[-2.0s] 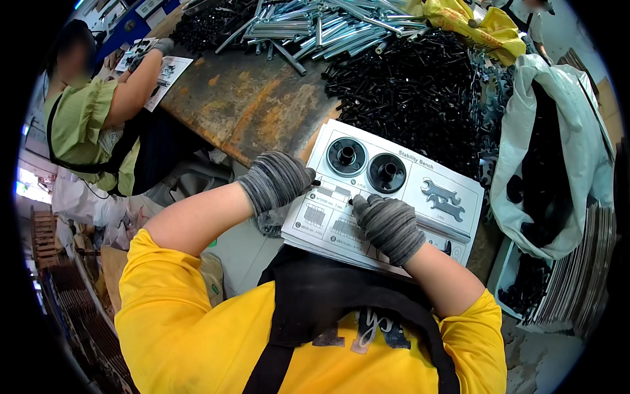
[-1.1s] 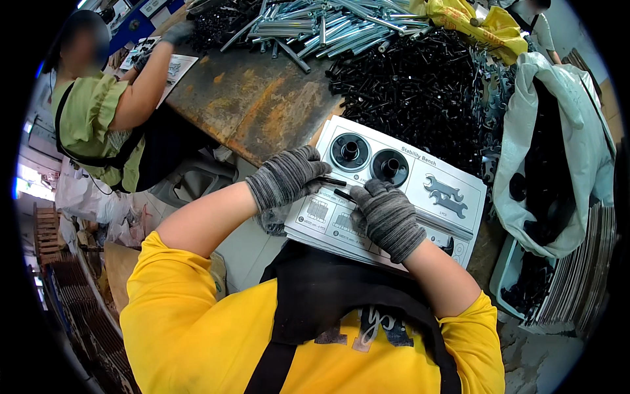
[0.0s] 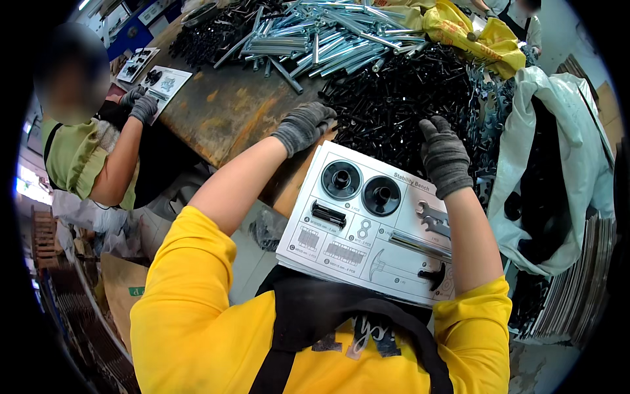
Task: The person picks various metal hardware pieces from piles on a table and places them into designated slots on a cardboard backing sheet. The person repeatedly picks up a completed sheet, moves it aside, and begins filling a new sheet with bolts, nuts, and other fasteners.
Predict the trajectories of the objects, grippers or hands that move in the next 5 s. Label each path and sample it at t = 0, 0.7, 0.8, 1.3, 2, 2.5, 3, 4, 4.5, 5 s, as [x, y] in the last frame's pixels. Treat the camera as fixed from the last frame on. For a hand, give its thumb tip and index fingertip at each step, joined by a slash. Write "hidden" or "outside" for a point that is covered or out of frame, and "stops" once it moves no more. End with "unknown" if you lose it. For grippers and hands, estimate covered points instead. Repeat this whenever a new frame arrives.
printed cardboard backing sheet: [374, 224] [374, 224] [374, 224] [374, 224] [374, 224] [374, 224] [374, 224] [380, 225] [306, 198] [248, 169]
short black bolts: hidden hidden hidden [306, 179] [312, 231] [310, 232] [304, 232] [168, 137] stops
short black bolts: hidden hidden hidden hidden [322, 239] [316, 234] [310, 233] [172, 137] stops
left hand: [327, 127]/[334, 118] [325, 134]/[339, 130] [326, 131]/[337, 125] [297, 190]/[306, 182] [305, 239]/[311, 224] [307, 248]/[315, 230] [308, 248]/[313, 228] [277, 238]/[280, 225] [198, 200]/[220, 188] [211, 193]/[226, 180]
right hand: [428, 145]/[421, 125] [423, 127]/[420, 118] [428, 125]/[428, 117] [409, 141]/[410, 138] [321, 254]/[328, 242] [324, 255]/[326, 241] [359, 273]/[353, 253] [466, 263]/[467, 244] [405, 258]/[403, 238] [321, 223]/[316, 195]

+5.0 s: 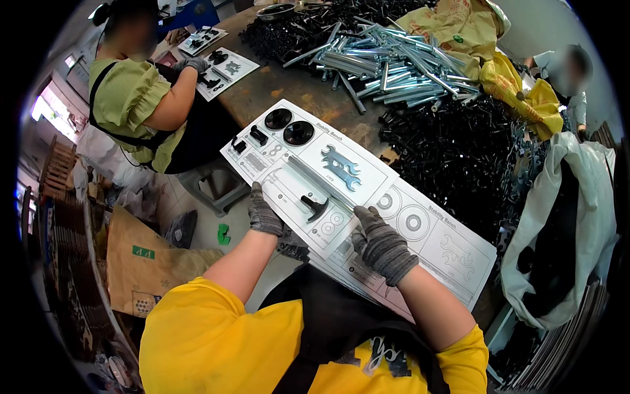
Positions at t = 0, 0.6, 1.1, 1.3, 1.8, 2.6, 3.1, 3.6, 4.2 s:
printed cardboard backing sheet: [300, 169] [282, 138] [283, 129] stops
short black bolts: [236, 145] [236, 145] [236, 145] [236, 145] [236, 145] [229, 120] [232, 117] [236, 113] [236, 113]
short black bolts: [241, 149] [241, 149] [241, 149] [241, 149] [241, 149] [234, 121] [236, 119] stops
left hand: [256, 181]/[272, 173] [243, 145]/[254, 141] [287, 131]/[280, 119] [375, 158]/[380, 148] [315, 112]/[321, 106] [225, 116]/[223, 117] [227, 98]/[222, 93] [424, 114]/[421, 97] [410, 80]/[405, 79]
right hand: [357, 235]/[359, 209] [409, 251]/[412, 229] [421, 245]/[423, 229] [421, 245]/[423, 229] [427, 245]/[428, 232] [430, 246]/[431, 234] [425, 244]/[426, 233] [415, 241]/[417, 228] [432, 239]/[433, 226]

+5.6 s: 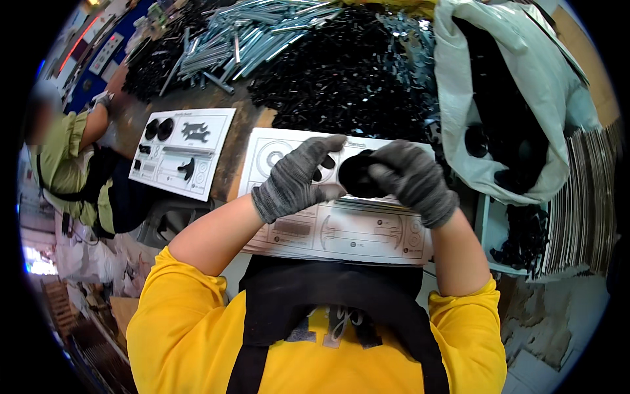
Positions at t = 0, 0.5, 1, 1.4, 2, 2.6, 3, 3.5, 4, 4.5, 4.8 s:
black round plastic foot: [321, 167] [275, 157] stops
black round plastic foot: [361, 175] [316, 160] stops
flat silver wrench: hidden hidden hidden hidden hidden [367, 129] [377, 163] [384, 170] [378, 168] stops
flat silver wrench: hidden hidden hidden hidden hidden [413, 166] [383, 188] [388, 182] stops
left hand: [339, 191]/[341, 148] [269, 152]/[271, 132] [276, 165]/[280, 145] [325, 100]/[323, 81] [381, 52]/[371, 49] [346, 129]/[351, 122] [349, 168]/[356, 156] [356, 170]/[364, 162] [350, 169]/[360, 158] [337, 152]/[348, 135] [308, 152]/[315, 134]
right hand: [376, 167]/[376, 155] [319, 189]/[314, 175] [322, 169]/[319, 150] [417, 82]/[421, 66] [433, 62]/[433, 54] [414, 154]/[412, 148] [399, 190]/[406, 172] [404, 189]/[415, 177] [461, 206]/[469, 194] [496, 251]/[501, 245] [465, 233]/[466, 223]

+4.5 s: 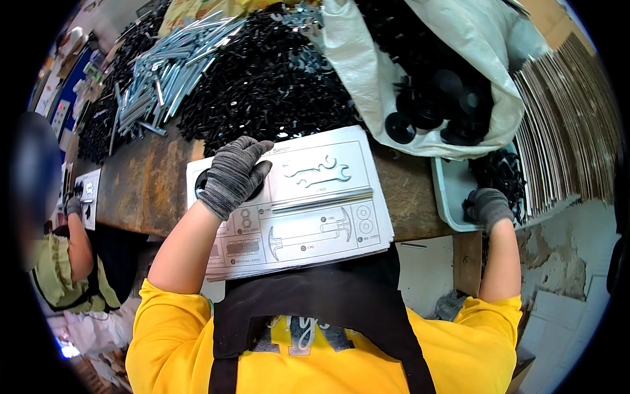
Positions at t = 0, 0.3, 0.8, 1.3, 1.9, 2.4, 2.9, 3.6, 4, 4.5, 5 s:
black T-handle knob: hidden [415, 205] [337, 230] [329, 224] stops
long black bolt: hidden hidden hidden hidden hidden [180, 162] [199, 226] [206, 221] [211, 218] stops
long black bolt: hidden hidden hidden hidden hidden hidden [228, 223] [225, 229] [223, 232] [215, 226] [212, 227]
left hand: [263, 164]/[269, 144] [235, 172]/[237, 153] [194, 197]/[191, 182] [197, 204]/[191, 182] [200, 136]/[209, 123] [183, 174]/[186, 160] [201, 230]/[195, 227] [203, 227]/[202, 225] [207, 226]/[206, 217] [217, 230]/[212, 214] [205, 140]/[207, 132]
right hand: [471, 210]/[474, 202] [419, 206]/[418, 194] [343, 235]/[345, 223] [340, 224]/[335, 210] [277, 120]/[273, 109] [268, 124]/[262, 117] [251, 232]/[248, 217] [244, 227]/[247, 220] [247, 233]/[245, 219] [235, 223]/[236, 206] [224, 134]/[217, 126]

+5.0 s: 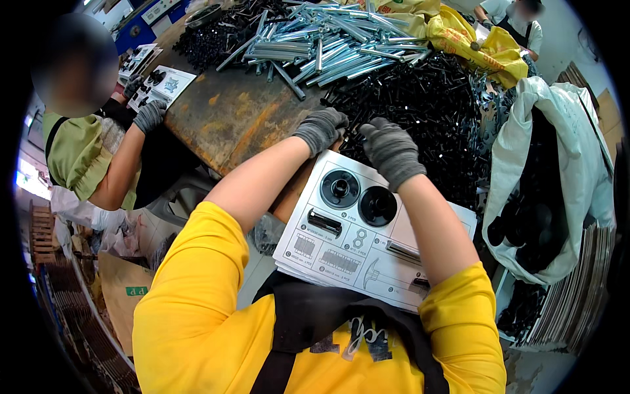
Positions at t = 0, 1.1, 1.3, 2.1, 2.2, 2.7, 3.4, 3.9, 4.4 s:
short black bolts: hidden [346, 139] [349, 137] [328, 190] [325, 198] [307, 241] [301, 238] [175, 134] [175, 134]
short black bolts: hidden hidden hidden [326, 241] [319, 233] [320, 254] [308, 240] [179, 135] [179, 135]
left hand: [341, 131]/[345, 124] [342, 151]/[346, 136] [342, 150]/[345, 138] [304, 197]/[316, 198] [299, 229]/[312, 228] [302, 254]/[315, 237] [308, 257]/[312, 238] [275, 248]/[275, 227] [278, 243]/[278, 235]
right hand: [370, 143]/[366, 130] [363, 151]/[360, 147] [363, 151]/[361, 147] [335, 247]/[336, 237] [328, 252]/[327, 239] [322, 263]/[328, 254] [353, 284]/[350, 266] [461, 277]/[464, 265] [459, 281]/[456, 260]

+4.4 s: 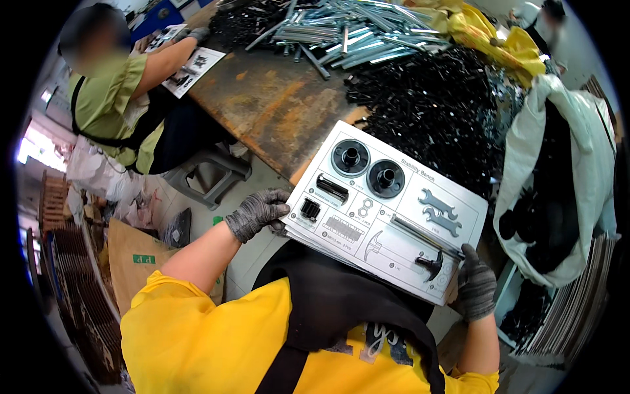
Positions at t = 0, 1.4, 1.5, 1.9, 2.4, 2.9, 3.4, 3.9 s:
printed cardboard backing sheet: [384, 209] [270, 131] [264, 125] [254, 117] [248, 108] stops
silver metal rod: hidden hidden hidden hidden hidden [428, 49] [420, 120] [422, 236]
left hand: [290, 209]/[291, 204] [226, 137]/[234, 131] [219, 131]/[228, 126] [210, 128]/[209, 128] [343, 55]/[340, 40] [422, 53]/[415, 51] [387, 119]/[392, 115] [391, 224]/[407, 215]
right hand: [467, 270]/[465, 248] [358, 194]/[355, 167] [370, 199]/[369, 171] [421, 221]/[424, 204] [424, 230]/[426, 217] [420, 233]/[424, 219] [429, 228]/[431, 215] [458, 258]/[464, 247]

